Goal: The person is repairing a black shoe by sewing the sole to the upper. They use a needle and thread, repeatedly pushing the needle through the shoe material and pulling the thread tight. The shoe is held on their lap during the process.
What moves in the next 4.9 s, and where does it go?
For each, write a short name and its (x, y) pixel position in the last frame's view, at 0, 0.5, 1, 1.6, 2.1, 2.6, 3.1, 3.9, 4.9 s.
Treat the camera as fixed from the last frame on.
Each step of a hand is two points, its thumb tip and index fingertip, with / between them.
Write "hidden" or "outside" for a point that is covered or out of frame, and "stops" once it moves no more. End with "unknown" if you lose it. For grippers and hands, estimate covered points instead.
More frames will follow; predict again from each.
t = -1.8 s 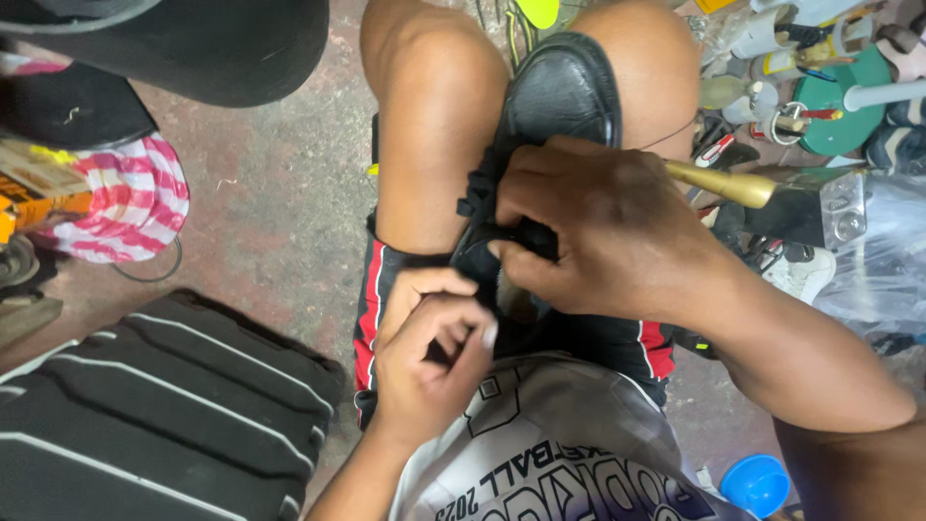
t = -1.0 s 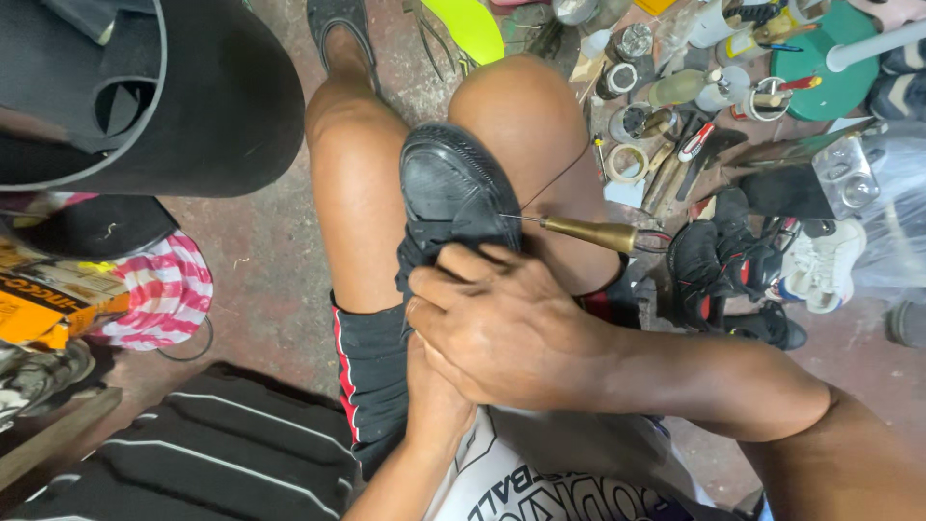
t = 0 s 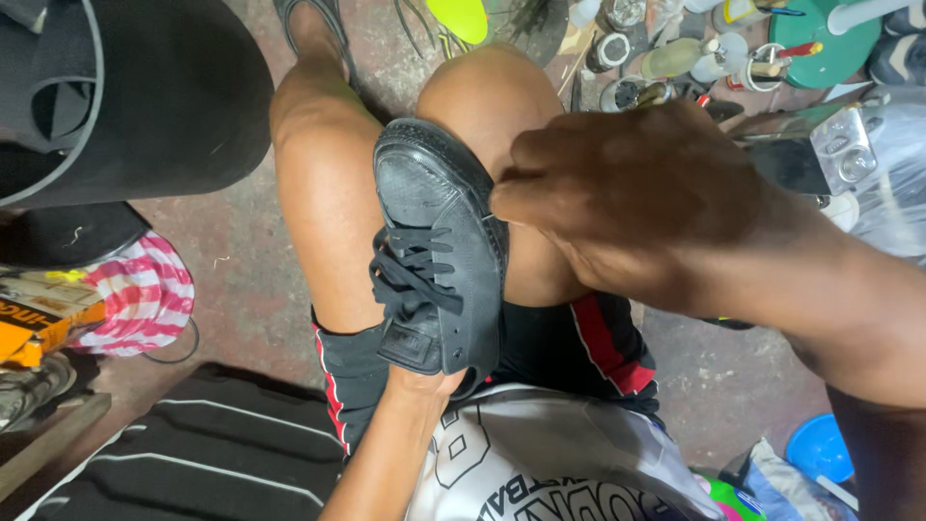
black lace-up shoe: (441, 253) (444, 251) (441, 247) (446, 249) (443, 255) (442, 254) (468, 256) (470, 260) (453, 256)
brass-handled sewing awl: (557, 195) (552, 191) (543, 191) (551, 207) (569, 199) (582, 198) (590, 210) (575, 257) (592, 158)
black thread: (567, 151) (567, 151) (567, 151) (567, 151) (567, 151) (539, 177) (554, 180) (583, 149) (532, 194)
left hand: (432, 266)/(447, 245) (425, 276)/(444, 255) (421, 266)/(444, 243) (434, 299)/(448, 270) (437, 310)/(448, 274) (349, 379)/(351, 358) (516, 233)/(510, 219) (478, 232)/(474, 223) (526, 282)/(503, 144)
right hand: (565, 220)/(542, 215) (559, 221)/(552, 212) (566, 220)/(548, 211) (531, 224)/(533, 215) (513, 238)/(566, 198) (545, 240)/(574, 197) (539, 255)/(576, 215) (523, 307)/(545, 240) (607, 190)/(605, 182)

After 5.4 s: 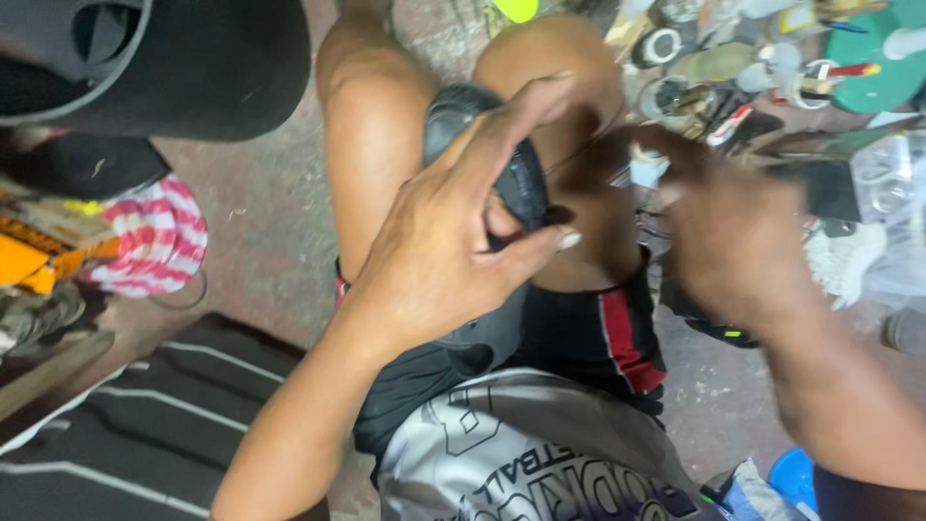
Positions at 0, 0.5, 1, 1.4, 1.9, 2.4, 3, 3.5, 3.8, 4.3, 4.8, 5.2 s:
black lace-up shoe: (485, 229) (492, 201) (466, 210) (478, 219) (471, 211) (481, 205) (478, 206) (478, 221) (482, 240) (490, 232) (494, 227) (493, 216)
brass-handled sewing awl: (658, 181) (647, 174) (574, 171) (570, 184) (563, 169) (563, 181) (580, 183) (585, 183) (564, 198) (646, 184) (633, 217) (615, 216)
black thread: (579, 149) (590, 133) (614, 91) (630, 104) (623, 96) (609, 105) stops
left hand: (560, 248)/(552, 70) (333, 238)/(340, 224) (393, 313)/(386, 325) (332, 360)/(321, 407) (415, 359)/(415, 338) (471, 296)/(483, 306) (459, 288)/(457, 263) (471, 313)/(481, 293) (470, 335)/(484, 298) (442, 318)/(472, 248) (376, 263)/(469, 202) (384, 267)/(473, 197)
right hand: (680, 185)/(656, 154) (642, 167)/(626, 97) (510, 226)/(537, 112) (506, 223)/(540, 116) (500, 216)/(532, 112) (501, 234)/(536, 102) (530, 226)/(559, 135) (525, 178)/(544, 188) (512, 165)/(535, 182) (660, 97)/(631, 141) (620, 215)/(598, 172) (601, 220)/(567, 172)

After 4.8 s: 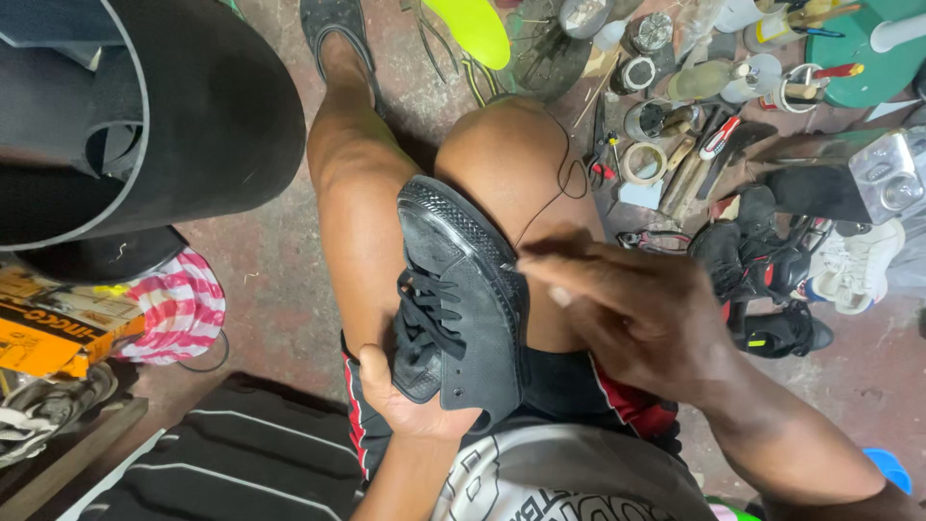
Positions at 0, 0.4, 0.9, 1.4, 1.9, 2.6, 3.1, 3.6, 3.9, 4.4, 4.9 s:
brass-handled sewing awl: (582, 289) (556, 295) (554, 288) (520, 301) (508, 291) (523, 290) (537, 285) (556, 279) (556, 276) (553, 276) (549, 273)
left hand: (357, 354)/(440, 278) (364, 359)/(442, 274) (415, 385)/(473, 352) (495, 405)/(495, 325) (507, 406)/(509, 339) (517, 376)/(515, 327) (497, 376)/(508, 324) (308, 439)/(309, 435) (449, 422)/(439, 423) (437, 407)/(425, 424) (443, 409)/(432, 417)
right hand: (571, 287)/(542, 253) (553, 295)/(511, 262) (557, 293)/(516, 258) (537, 292)/(510, 263) (541, 286)/(505, 258) (514, 264)/(515, 255) (510, 268)/(525, 258) (539, 268)/(549, 250) (536, 261)/(552, 245) (533, 262)/(549, 248) (533, 260)/(538, 245)

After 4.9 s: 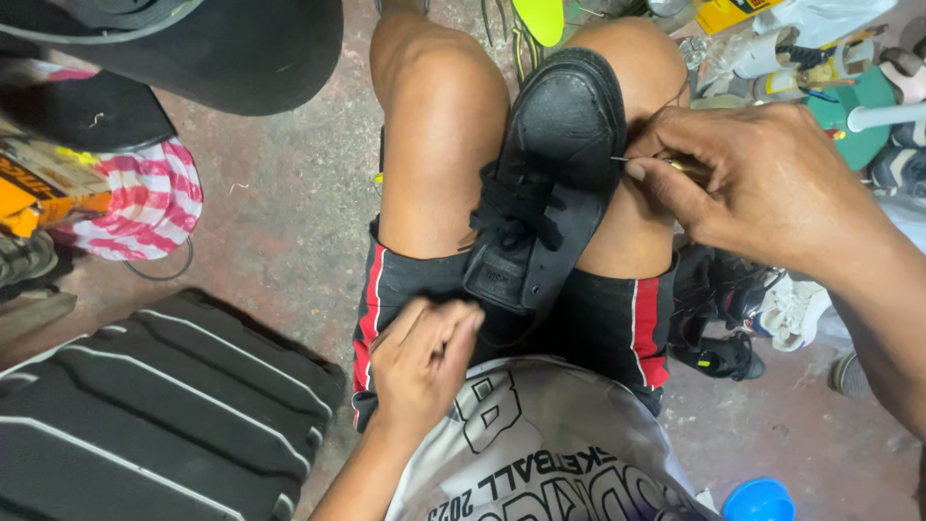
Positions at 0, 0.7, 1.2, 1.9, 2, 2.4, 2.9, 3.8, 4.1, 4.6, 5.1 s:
black lace-up shoe: (547, 188) (527, 205) (518, 205) (527, 202) (512, 209) (512, 206) (468, 198) (486, 208) (482, 212) (471, 217) (479, 220)
brass-handled sewing awl: (680, 166) (716, 196) (778, 181) (792, 180) (792, 180) (792, 180) (792, 180) (740, 130) (734, 116) (687, 138) (713, 152)
left hand: (474, 319)/(463, 322) (504, 292)/(508, 301) (499, 286)/(500, 282) (509, 296)/(507, 290) (504, 296)/(503, 291) (479, 268)/(494, 274) (478, 250)/(474, 252) (501, 225)/(500, 211) (497, 231)/(499, 213) (487, 252)/(494, 224) (472, 276)/(487, 255)
right hand: (638, 170)/(643, 160) (670, 211)/(647, 173) (686, 223)/(670, 181) (525, 331)/(516, 289) (521, 329)/(514, 291) (517, 293)/(535, 271) (532, 338)/(527, 301) (693, 178)/(674, 150) (705, 189)/(671, 136) (669, 178)/(661, 163) (630, 177)/(668, 167)

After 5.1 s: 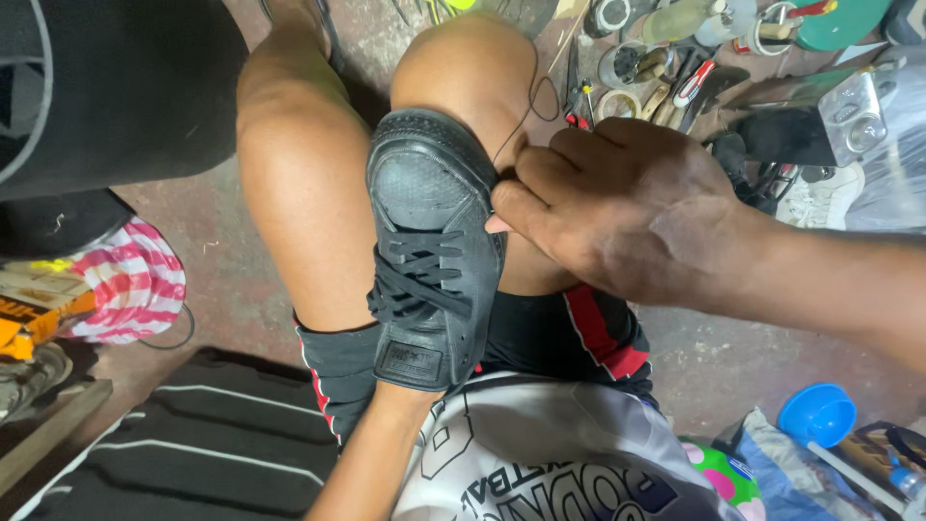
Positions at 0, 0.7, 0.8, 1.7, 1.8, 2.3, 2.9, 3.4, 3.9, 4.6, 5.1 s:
black lace-up shoe: (434, 253) (432, 261) (431, 262) (459, 265) (459, 267) (445, 253) (440, 259) (440, 265) (442, 289) (425, 280) (423, 278)
brass-handled sewing awl: (557, 203) (572, 199) (586, 195) (591, 239) (602, 212) (616, 190) (566, 237) (590, 230) (574, 229) (551, 228) (504, 215)
black thread: (527, 113) (535, 133) (534, 137) (557, 129) (521, 186) (527, 216) (519, 223) (537, 119) (527, 181) (482, 206) (528, 123)
left hand: (444, 311)/(455, 283) (431, 328)/(446, 299) (419, 340)/(436, 309) (481, 234)/(477, 218) (468, 237)/(461, 219) (442, 244)/(461, 191) (434, 225)/(463, 156) (511, 273)/(510, 146) (529, 295)/(484, 141) (280, 363)/(269, 351) (394, 382)/(388, 385)
right hand: (507, 226)/(541, 205) (521, 247)/(571, 182) (538, 233)/(578, 183) (536, 273)/(550, 223) (520, 280)/(522, 200) (562, 227)/(570, 208) (535, 256)/(521, 206) (512, 240)/(521, 224) unknown

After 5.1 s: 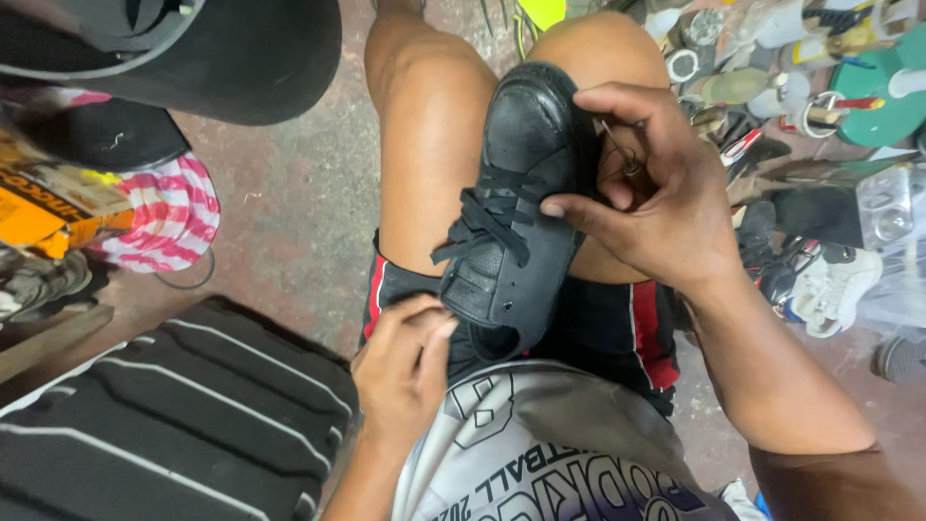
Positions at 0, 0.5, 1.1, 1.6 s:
black lace-up shoe: (521, 210) (518, 216) (518, 211) (500, 223)
brass-handled sewing awl: (627, 159) (616, 159) (616, 154) (672, 220)
black thread: (668, 80) hidden hidden (634, 120)
left hand: (442, 320)/(437, 320) (336, 369)/(329, 411) (497, 305)/(494, 300) (488, 292)/(484, 273)
right hand: (545, 208)/(587, 101) (545, 204)/(584, 98) (544, 199)/(582, 91) (604, 274)/(624, 116)

